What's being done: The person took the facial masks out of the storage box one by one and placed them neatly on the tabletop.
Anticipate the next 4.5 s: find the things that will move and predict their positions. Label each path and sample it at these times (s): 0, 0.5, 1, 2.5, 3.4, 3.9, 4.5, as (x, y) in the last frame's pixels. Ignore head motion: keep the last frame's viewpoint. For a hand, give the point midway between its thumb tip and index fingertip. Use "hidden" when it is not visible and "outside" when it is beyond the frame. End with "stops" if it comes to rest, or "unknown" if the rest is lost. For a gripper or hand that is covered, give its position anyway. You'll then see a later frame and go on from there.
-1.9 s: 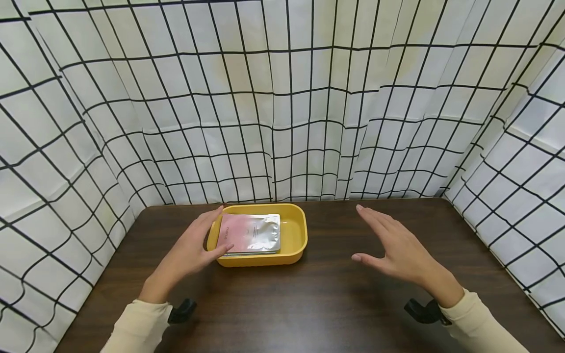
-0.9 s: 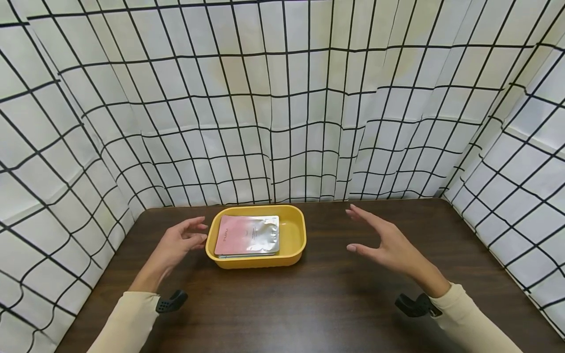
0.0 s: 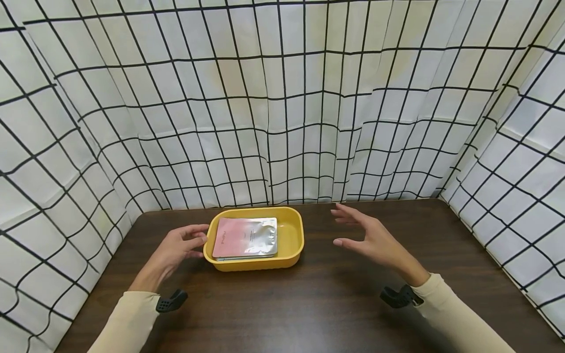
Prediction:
right hand: (324, 223) (314, 222) (302, 219) (265, 210) (251, 214) (248, 216) (255, 218)

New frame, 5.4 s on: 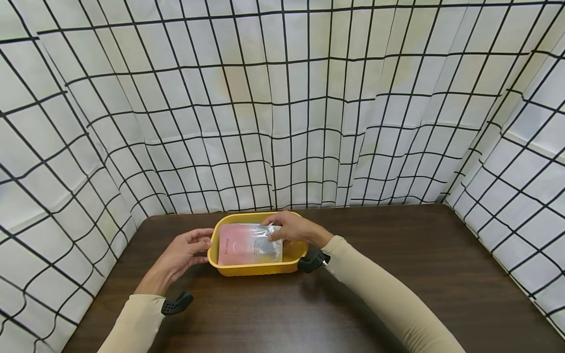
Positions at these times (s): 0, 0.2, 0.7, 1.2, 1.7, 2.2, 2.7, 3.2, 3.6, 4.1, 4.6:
pink and silver facial mask packet: (251, 244) (252, 243) (253, 241) (255, 238) (263, 231) (281, 225) (303, 222) (324, 219) (338, 220) (351, 224) (344, 230)
right hand: (253, 233) (253, 230) (254, 225) (258, 221) (268, 215) (286, 209) (308, 206) (328, 206) (343, 208) (351, 211) (344, 216)

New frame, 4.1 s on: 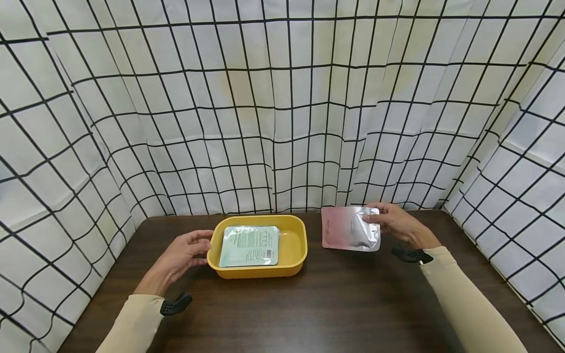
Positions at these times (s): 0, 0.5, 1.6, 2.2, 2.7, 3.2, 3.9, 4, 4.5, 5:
pink and silver facial mask packet: (350, 228) (344, 234) (339, 237) stops
right hand: (351, 215) (344, 220) (341, 221) (341, 218) (344, 216) (346, 213) (341, 210) (339, 209) (327, 206) (313, 206)

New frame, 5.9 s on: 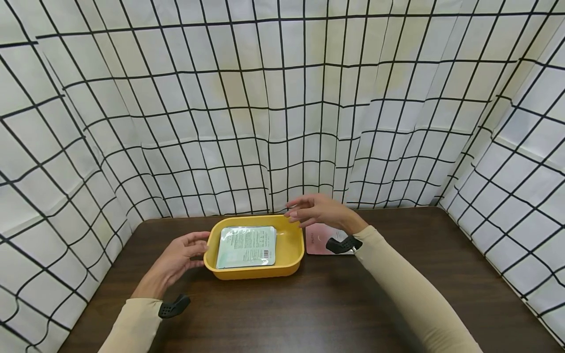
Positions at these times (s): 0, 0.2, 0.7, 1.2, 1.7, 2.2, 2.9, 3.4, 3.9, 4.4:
right hand: (277, 212) (271, 214) (260, 220) (253, 227) (249, 232) (249, 228) (249, 226) (255, 220) (255, 223) (250, 234)

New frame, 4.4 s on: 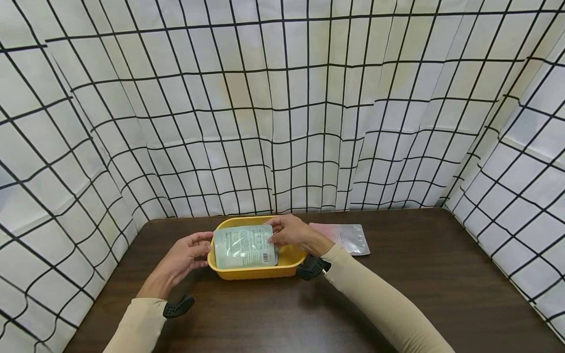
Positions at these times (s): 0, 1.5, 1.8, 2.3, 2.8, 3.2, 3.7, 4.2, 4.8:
mint green facial mask packet: (245, 246) (251, 244) (258, 238) (273, 226) (290, 221) (307, 218) (331, 220) (361, 223) (387, 227)
right hand: (253, 234) (257, 227) (263, 222) (279, 214) (297, 209) (315, 207) (336, 206) (366, 209) (391, 214)

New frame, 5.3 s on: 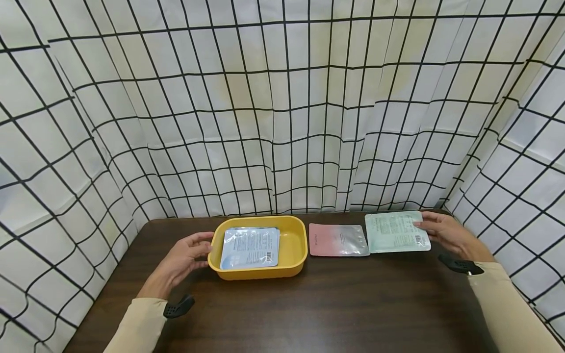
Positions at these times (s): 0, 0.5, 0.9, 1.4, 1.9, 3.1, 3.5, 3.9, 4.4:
right hand: (401, 219) (399, 220) (400, 221) (401, 223) (400, 221) (374, 211) (362, 210) (347, 212) (334, 214)

